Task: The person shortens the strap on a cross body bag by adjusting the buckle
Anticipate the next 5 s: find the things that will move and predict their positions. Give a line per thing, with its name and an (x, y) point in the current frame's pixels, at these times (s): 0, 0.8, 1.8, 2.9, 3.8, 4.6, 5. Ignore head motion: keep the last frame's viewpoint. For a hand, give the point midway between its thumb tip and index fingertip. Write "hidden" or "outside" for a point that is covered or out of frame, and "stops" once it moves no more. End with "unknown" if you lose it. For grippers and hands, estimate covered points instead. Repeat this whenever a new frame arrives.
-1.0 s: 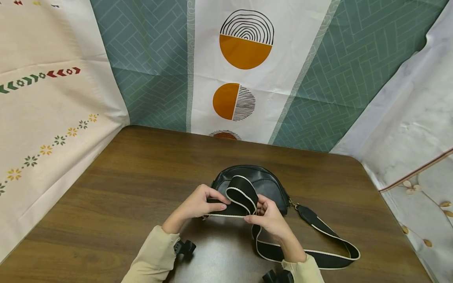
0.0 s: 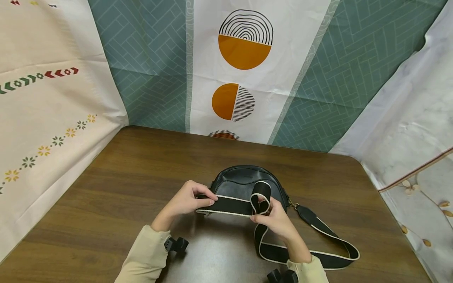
left hand: (212, 202) (214, 200) (210, 201) (212, 201) (193, 192) (187, 189) (194, 189)
right hand: (250, 211) (252, 210) (252, 209) (257, 207) (264, 207) (267, 209) (262, 209)

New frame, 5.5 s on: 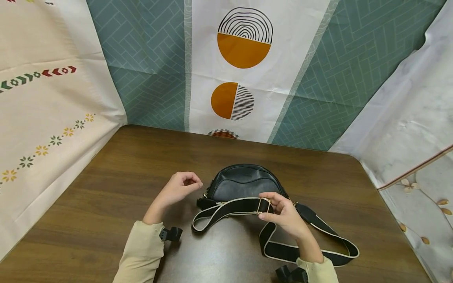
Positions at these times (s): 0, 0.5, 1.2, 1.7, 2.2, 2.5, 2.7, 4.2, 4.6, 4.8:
left hand: (199, 187) (209, 191) (228, 199) (241, 205) (246, 206) (247, 207) (247, 208) (250, 205) stops

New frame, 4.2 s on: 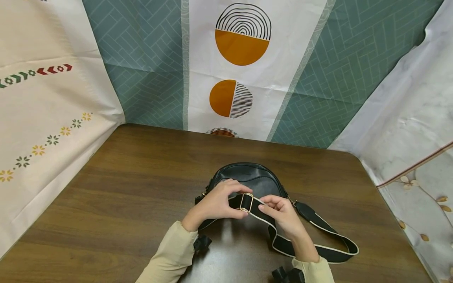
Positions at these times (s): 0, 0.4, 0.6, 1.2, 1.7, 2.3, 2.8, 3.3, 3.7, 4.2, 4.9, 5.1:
left hand: (249, 204) (251, 205) (252, 205) (254, 206) (258, 211) (253, 206) (252, 207) (254, 210) (252, 208) (248, 208) (253, 213) (252, 212)

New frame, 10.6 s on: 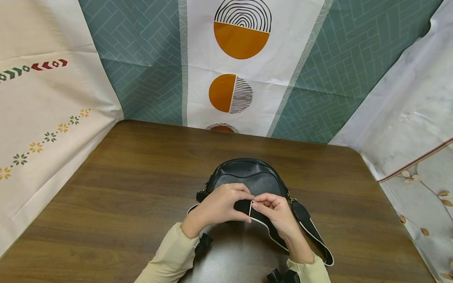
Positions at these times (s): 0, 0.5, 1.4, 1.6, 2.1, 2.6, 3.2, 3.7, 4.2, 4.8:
right hand: (251, 204) (256, 205) (254, 203) (255, 205) (256, 205) (253, 203) (261, 206) (259, 206) (253, 204) (260, 207)

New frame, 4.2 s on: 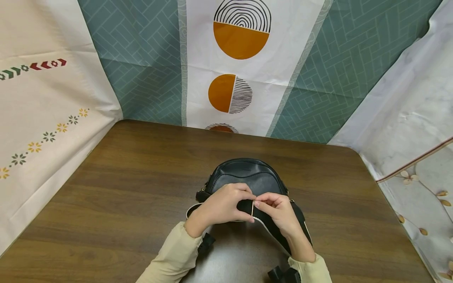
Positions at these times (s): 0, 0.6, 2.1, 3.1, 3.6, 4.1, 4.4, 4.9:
left hand: (255, 213) (249, 208) (254, 207) (257, 204) (253, 204) (241, 202) (236, 202) (241, 209)

